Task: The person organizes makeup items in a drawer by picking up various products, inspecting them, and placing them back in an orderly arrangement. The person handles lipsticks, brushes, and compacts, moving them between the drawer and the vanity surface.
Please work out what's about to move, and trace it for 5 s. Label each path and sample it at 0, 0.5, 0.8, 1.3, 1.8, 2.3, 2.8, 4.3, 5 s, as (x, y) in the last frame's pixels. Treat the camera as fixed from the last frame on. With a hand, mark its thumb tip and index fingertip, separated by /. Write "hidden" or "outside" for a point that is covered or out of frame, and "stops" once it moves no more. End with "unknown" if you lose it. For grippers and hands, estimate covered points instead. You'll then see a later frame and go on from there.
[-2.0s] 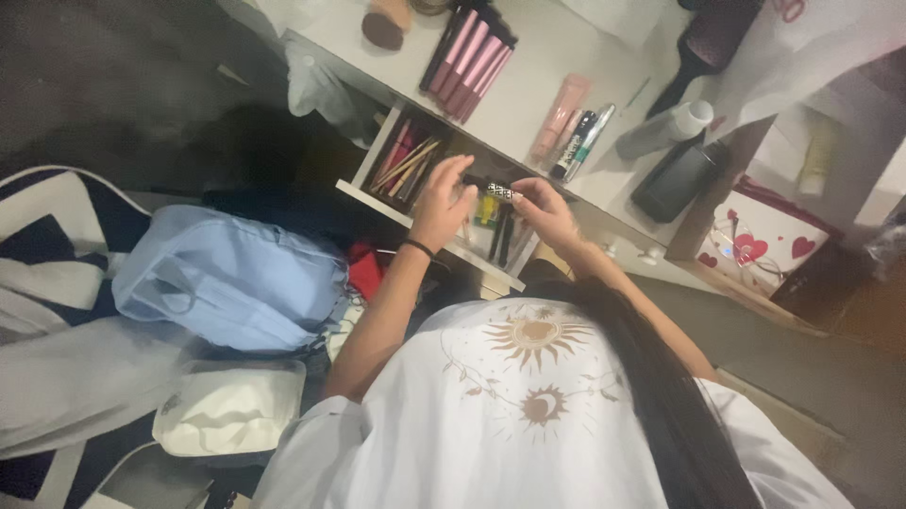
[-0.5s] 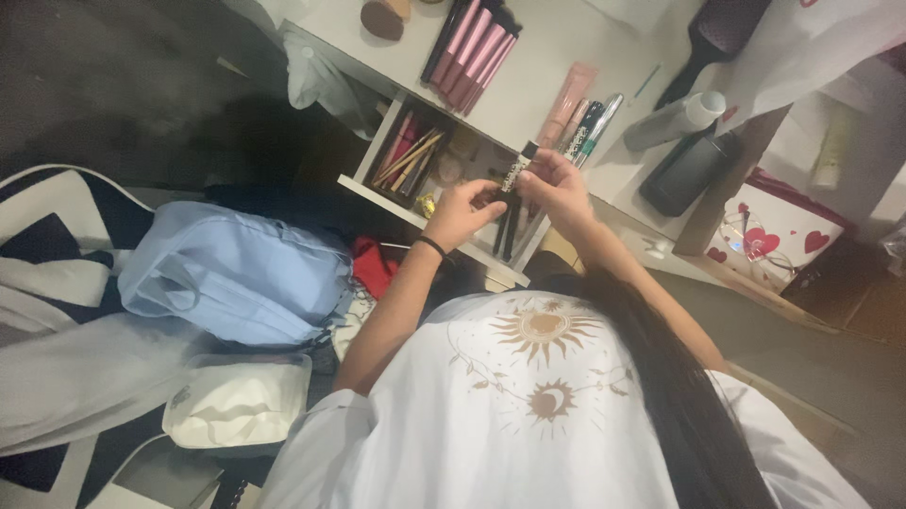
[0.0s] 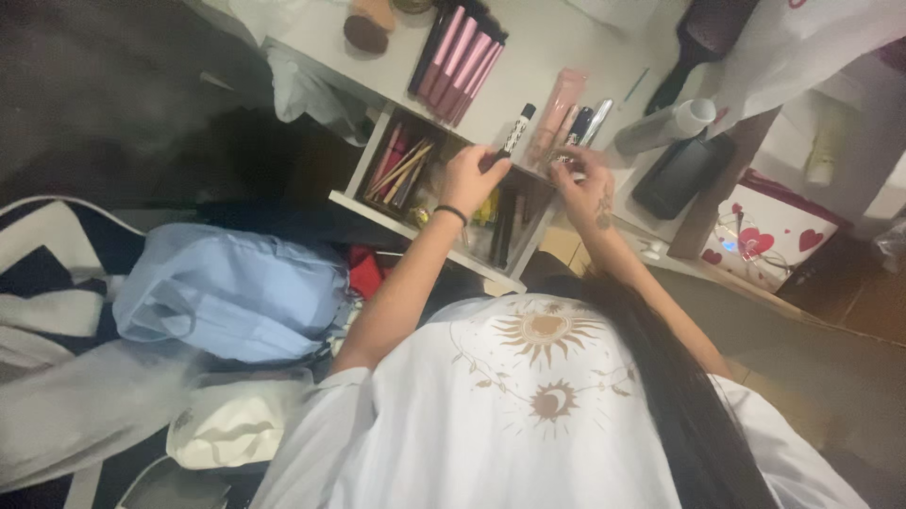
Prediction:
black and white patterned makeup tube: (514, 136) (539, 121) (544, 117) (543, 114) (541, 118) (534, 122) (529, 117) (558, 40) (569, 34)
black and white patterned makeup tube: (576, 131) (576, 131) (576, 131) (576, 131) (576, 131) (573, 154) (591, 136) (583, 17) (581, 17)
left hand: (507, 165)/(494, 154) (534, 146)/(521, 131) (536, 145)/(531, 128) (541, 157)/(533, 115) (527, 177)/(542, 123) (520, 170)/(524, 132) (511, 158)/(514, 129) (529, 28)/(536, 11) (535, 13)/outside
right hand: (555, 167)/(559, 150) (559, 172)/(579, 144) (557, 171)/(578, 143) (554, 183)/(582, 144) (554, 192)/(580, 145) (560, 208)/(552, 180) (609, 135)/(617, 111) (596, 31)/(605, 24) (599, 28)/(595, 17)

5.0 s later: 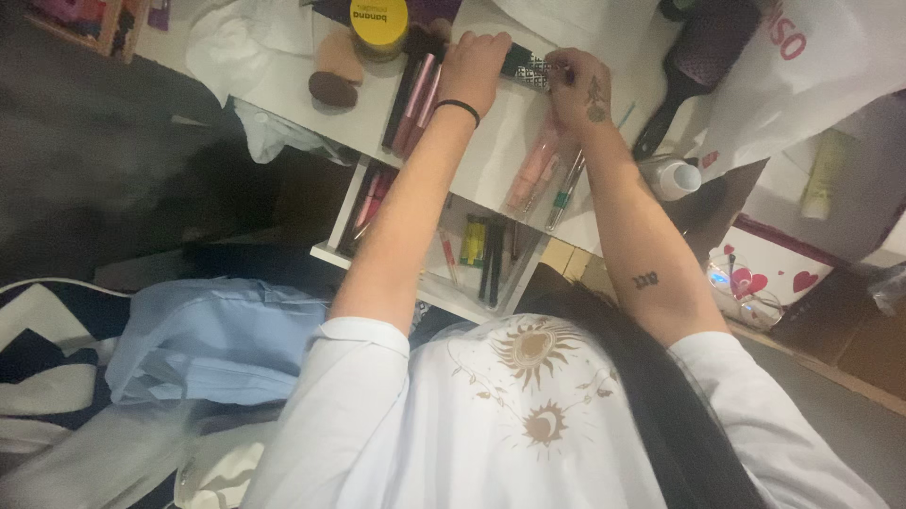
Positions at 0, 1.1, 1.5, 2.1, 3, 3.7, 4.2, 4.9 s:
black and white patterned makeup tube: (527, 76) (530, 73) (521, 78) (517, 135) stops
black and white patterned makeup tube: (535, 64) (535, 61) (527, 68) (509, 180) stops
red and cream wrapped chopsticks: (447, 253) (447, 253) (447, 253) (447, 253) (447, 253) (447, 253) (465, 241) (472, 239)
left hand: (490, 60)/(502, 39) (486, 58)/(510, 31) (485, 95)/(499, 54) (445, 201)/(440, 167) (440, 328)/(438, 312) (439, 332)/(440, 321) (434, 337)/(432, 328) (438, 336)/(435, 327)
right hand: (556, 69)/(552, 58) (545, 89)/(552, 56) (544, 95)/(561, 52) (502, 185)/(512, 149) (509, 314)/(510, 296) (479, 317)/(472, 306) (479, 288)/(458, 285) (486, 284)/(473, 285)

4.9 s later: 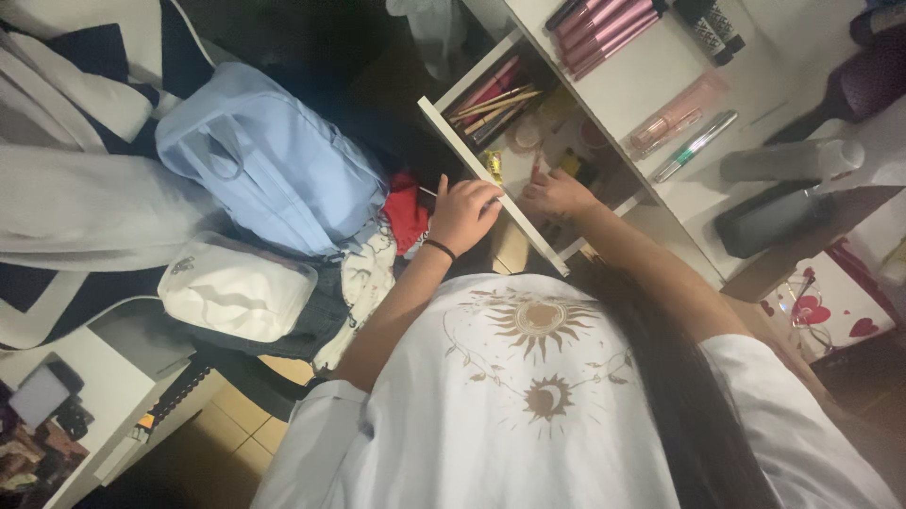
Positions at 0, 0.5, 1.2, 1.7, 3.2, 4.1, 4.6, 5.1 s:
red and cream wrapped chopsticks: (538, 163) (544, 159) (558, 163) (656, 156) (662, 212) (861, 318) (866, 316) (855, 294)
left hand: (498, 207)/(499, 198) (504, 200)/(506, 189) (527, 188)/(532, 147) (524, 164)/(530, 155) (568, 172)/(588, 138) (589, 183)/(603, 160) (570, 177)/(580, 157) (553, 174)/(564, 153)
right hand: (541, 202)/(528, 196) (548, 205)/(528, 196) (597, 167)/(594, 163) (743, 160)/(753, 149) (747, 273)/(749, 264) (832, 340)/(834, 344) (813, 333)/(850, 347) (768, 286)/(812, 282)

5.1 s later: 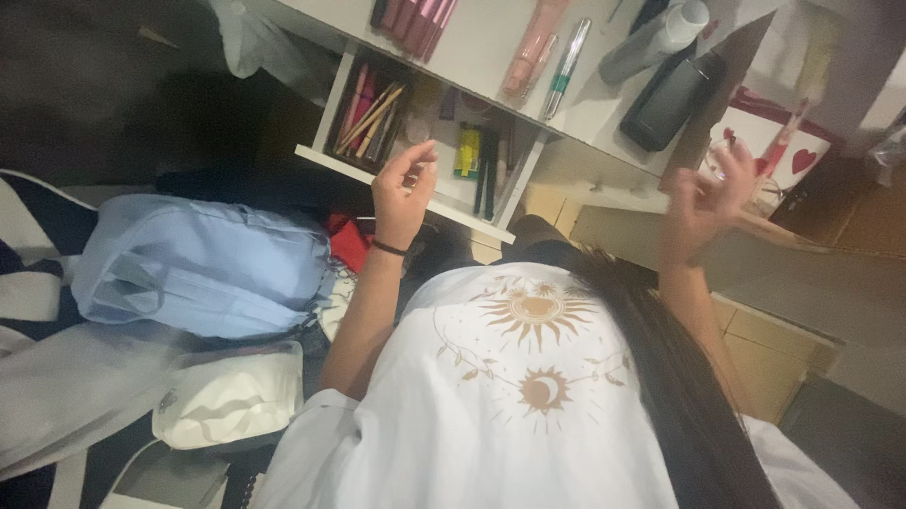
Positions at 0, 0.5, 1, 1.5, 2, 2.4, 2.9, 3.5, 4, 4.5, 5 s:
Tic Tac box: hidden hidden hidden hidden hidden hidden (426, 108) (439, 112) (470, 94) (546, 54) (522, 65)
left hand: (432, 167)/(432, 143) (414, 172)/(411, 152) (390, 184)/(387, 167) (382, 188)/(378, 172) (382, 188)/(377, 172) (376, 195)/(372, 180) (382, 184)/(379, 168) (442, 160)/(376, 66) (477, 135)/(433, 52) (436, 117)/(426, 68) (451, 122)/(447, 82)
right hand: (684, 173)/(719, 151) (543, 159)/(553, 124) (489, 161)/(486, 135) (458, 164)/(453, 139) (440, 118)/(442, 115) (429, 94)/(443, 106) (438, 133)/(428, 112) (447, 133)/(425, 117) (507, 58)/(436, 82) (596, 26)/(514, 45) (560, 40)/(489, 54)

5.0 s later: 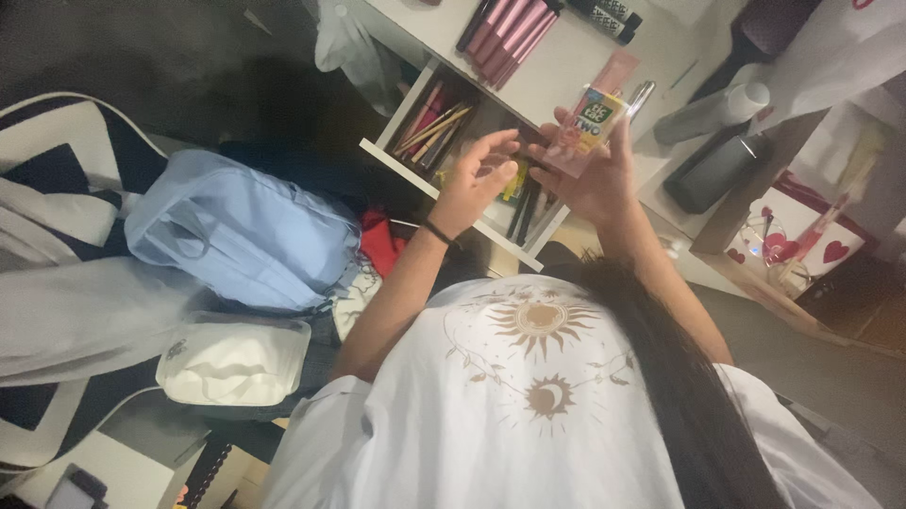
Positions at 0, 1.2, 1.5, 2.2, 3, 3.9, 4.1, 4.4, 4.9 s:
Tic Tac box: (586, 131) outside outside outside outside stops
left hand: (513, 169)/(515, 134) (447, 39)/(425, 22) outside (443, 1)/outside (442, 73)/(407, 27) (472, 189)/(470, 172) (477, 198)/(475, 182) (484, 209)/(483, 192) (493, 163)/(491, 135)
right hand: (627, 117)/(558, 116) (546, 87)/(519, 85) (542, 89)/(520, 87) (539, 87)/(520, 86) (537, 106)/(522, 99) (546, 152)/(536, 140) (554, 159)/(546, 147) (560, 166)/(552, 155) (556, 168)/(549, 157)

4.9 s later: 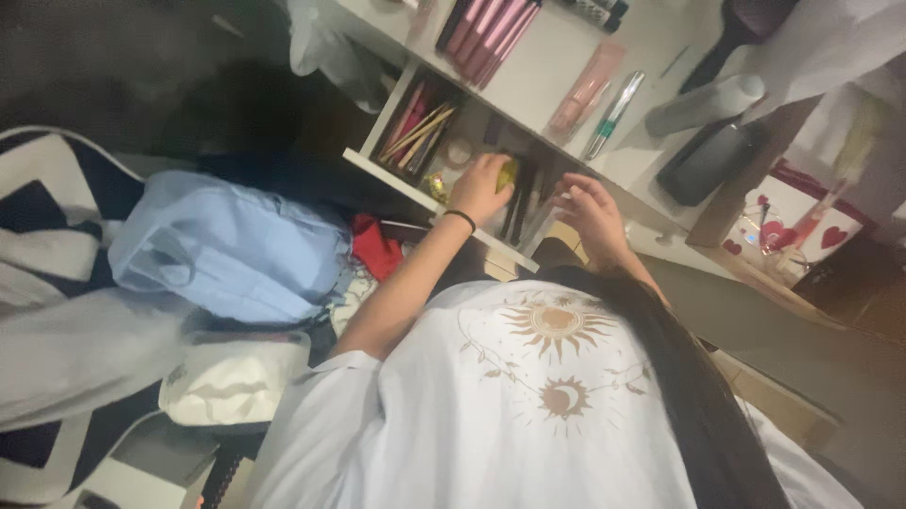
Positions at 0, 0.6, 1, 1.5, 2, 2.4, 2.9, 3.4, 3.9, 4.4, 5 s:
small round pot of red makeup: hidden hidden hidden hidden (500, 149) (493, 165) (509, 190) (520, 202) stops
left hand: (508, 187)/(506, 158) (527, 151)/(512, 140) (530, 143)/(519, 137) (523, 150)/(511, 138) (511, 168)/(499, 127) (462, 164)/(500, 147) (527, 216)/(508, 159) (529, 234)/(519, 170) (534, 232)/(519, 176) (534, 233)/(519, 184) (533, 230)/(527, 172)
right hand: (575, 192)/(567, 180) (582, 179)/(574, 167) (581, 180)/(573, 167) (582, 182)/(573, 171) (565, 185)/(556, 173) (553, 191)/(546, 168) (534, 210)/(525, 162) (554, 193)/(506, 171) (552, 199)/(511, 177) (553, 194)/(505, 186) (553, 192)/(513, 179)

